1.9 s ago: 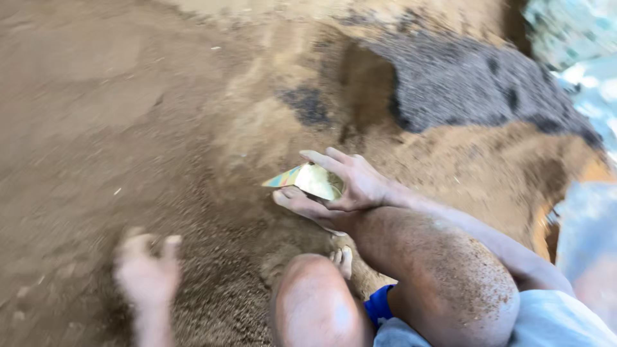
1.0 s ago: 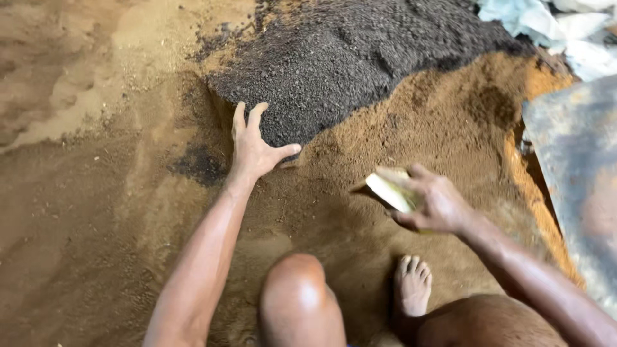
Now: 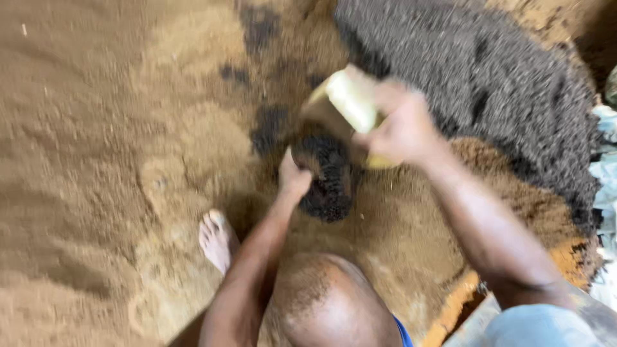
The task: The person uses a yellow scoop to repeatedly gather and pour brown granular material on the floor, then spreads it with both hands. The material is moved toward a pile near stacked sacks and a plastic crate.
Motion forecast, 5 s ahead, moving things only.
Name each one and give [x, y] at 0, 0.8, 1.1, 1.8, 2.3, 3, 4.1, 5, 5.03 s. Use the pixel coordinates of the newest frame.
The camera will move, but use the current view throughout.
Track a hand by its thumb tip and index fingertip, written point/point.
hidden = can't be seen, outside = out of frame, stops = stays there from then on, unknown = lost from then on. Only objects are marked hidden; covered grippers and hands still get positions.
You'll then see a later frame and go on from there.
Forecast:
yellow plastic scoop: [345, 111] [366, 65] [345, 49] [488, 97] [450, 176] [378, 136] [344, 153] [345, 119] [347, 119]
left hand: [312, 172]/[287, 141] [253, 173]/[254, 173] [296, 204]/[248, 174] [296, 208]/[273, 159] [248, 184]/[240, 158] [236, 122]/[245, 109] [269, 150]/[267, 136] [239, 79]/[255, 82] [229, 82]/[249, 84]
right hand: [355, 129]/[353, 81] [378, 72]/[369, 30] [353, 51]/[338, 7] [494, 109]/[500, 67] [463, 192]/[505, 154] [376, 138]/[396, 115] [344, 168]/[362, 130] [337, 129]/[351, 88] [343, 131]/[356, 92]

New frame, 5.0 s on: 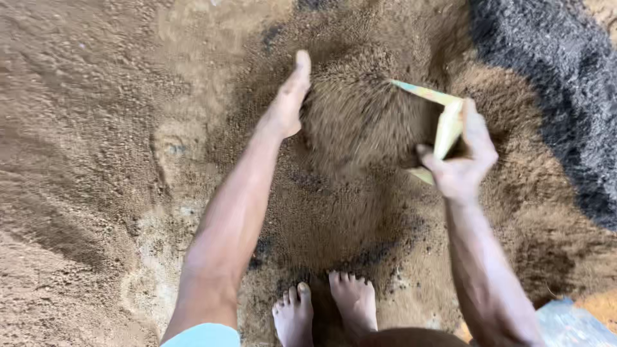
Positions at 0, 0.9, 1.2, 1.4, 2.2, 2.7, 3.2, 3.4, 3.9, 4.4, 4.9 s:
yellow plastic scoop: [436, 130] [390, 159] [469, 199] [452, 268] [452, 219] [423, 175] [384, 149] [341, 133] [349, 191] outside [572, 176]
left hand: [299, 60]/[310, 64] [260, 146]/[301, 131] [220, 161]/[203, 140] [249, 225]/[224, 202] [310, 302]/[326, 279] [293, 163]/[292, 170] [240, 124]/[238, 107] [201, 122]/[218, 117] [229, 129]/[197, 110] [380, 259]/[393, 237] [380, 275]/[396, 248]
right hand: [425, 142]/[457, 102] [378, 172]/[418, 129] [487, 206]/[525, 174] [472, 283]/[478, 257] [468, 223]/[501, 196] [435, 194]/[463, 161] [375, 155]/[405, 124] [341, 157]/[369, 121] [356, 210]/[381, 180] outside [584, 180]/[610, 168]

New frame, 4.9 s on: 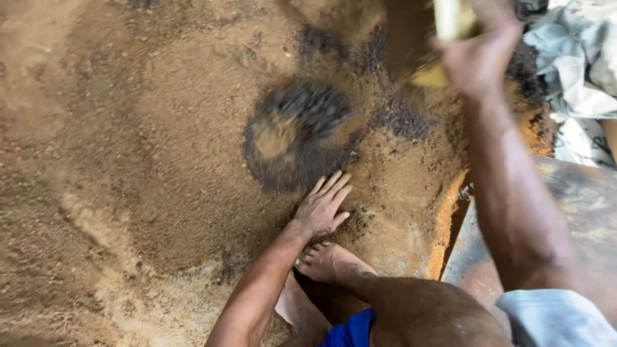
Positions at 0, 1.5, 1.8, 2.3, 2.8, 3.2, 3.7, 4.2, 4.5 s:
yellow plastic scoop: [434, 39] [394, 99] [450, 50] [423, 51] [433, 59] [354, 77] [358, 172] stops
rusty metal sheet: [580, 236] [580, 236] [580, 236] [580, 236] [580, 236] [580, 236] [580, 236] outside outside
left hand: [348, 215]/[350, 185] [350, 223]/[357, 175] [337, 194]/[333, 154] [335, 198]/[327, 152] [317, 209]/[330, 206] [321, 205]/[314, 191] [360, 249]/[374, 212] [368, 254]/[368, 225] [370, 246]/[370, 218]
right hand: [446, 37]/[454, 14] [394, 105]/[435, 71] [450, 67]/[512, 15] [414, 74]/[436, 17] [438, 70]/[469, 19] [354, 104]/[384, 42] [423, 182]/[448, 165] [604, 202]/outside outside

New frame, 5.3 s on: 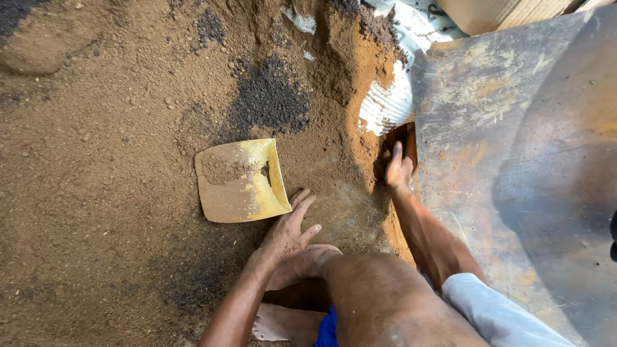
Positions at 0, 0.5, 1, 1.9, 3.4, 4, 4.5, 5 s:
yellow plastic scoop: [241, 180] [241, 180] [241, 180] [197, 168] [215, 170] [223, 172] [382, 105] [355, 102]
left hand: [317, 228]/[312, 194] [328, 241]/[328, 208] [319, 236]/[318, 204] [247, 199]/[270, 200] [251, 205]/[270, 196] [256, 206]/[271, 194] [368, 212]/[365, 192] [343, 208]/[337, 180]
right hand: [400, 137]/[408, 154] [397, 148]/[391, 134] [371, 147]/[384, 129] [325, 160]/[340, 131] [309, 71]/[348, 30] [317, 117]/[322, 80] [370, 104]/[415, 61] [353, 97]/[379, 51]

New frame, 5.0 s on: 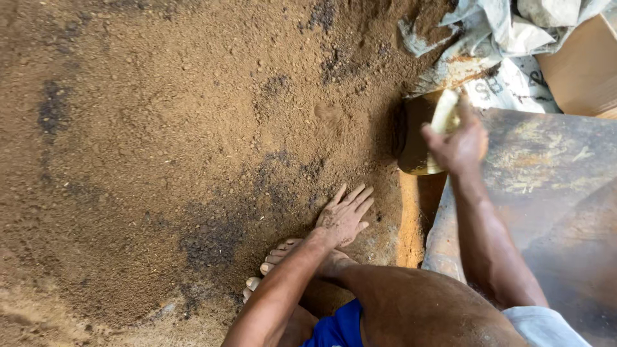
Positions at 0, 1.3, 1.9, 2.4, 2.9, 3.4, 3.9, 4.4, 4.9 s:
yellow plastic scoop: [429, 133] [360, 124] [412, 51] [384, 87] [413, 105] [382, 74] [386, 67] [265, 73] [369, 107]
left hand: [369, 225]/[372, 197] [356, 219]/[364, 191] [355, 200]/[350, 165] [354, 199]/[352, 168] [342, 201]/[341, 165] [342, 202]/[346, 163] [343, 202]/[346, 164] [303, 169]/[297, 169] [221, 167]/[194, 153]
right hand: [431, 128]/[471, 96] [375, 118]/[403, 71] [411, 49]/[422, 3] [391, 88]/[398, 35] [397, 102]/[436, 54] [374, 66]/[407, 31] [383, 65]/[410, 17] [246, 72]/[239, 12] [351, 107]/[379, 61]

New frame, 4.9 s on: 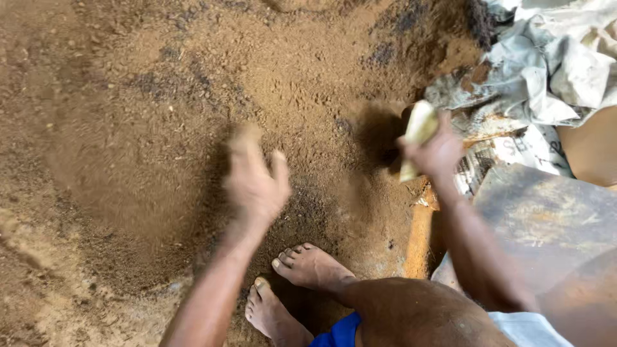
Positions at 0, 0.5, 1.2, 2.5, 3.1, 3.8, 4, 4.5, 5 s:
yellow plastic scoop: [410, 141] [343, 176] [345, 154] [380, 79] outside outside outside outside outside
left hand: [280, 158]/[260, 139] [340, 265]/[347, 251] [175, 125]/[174, 106] [241, 129]/[232, 66] [334, 101]/[325, 90] [385, 94]/[357, 101] [407, 84]/[362, 93] [405, 34]/[342, 60] [283, 66]/[279, 70]
right hand: [397, 136]/[429, 104] [345, 177]/[374, 136] [355, 145]/[377, 126] [377, 90]/[378, 38] outside outside outside outside outside

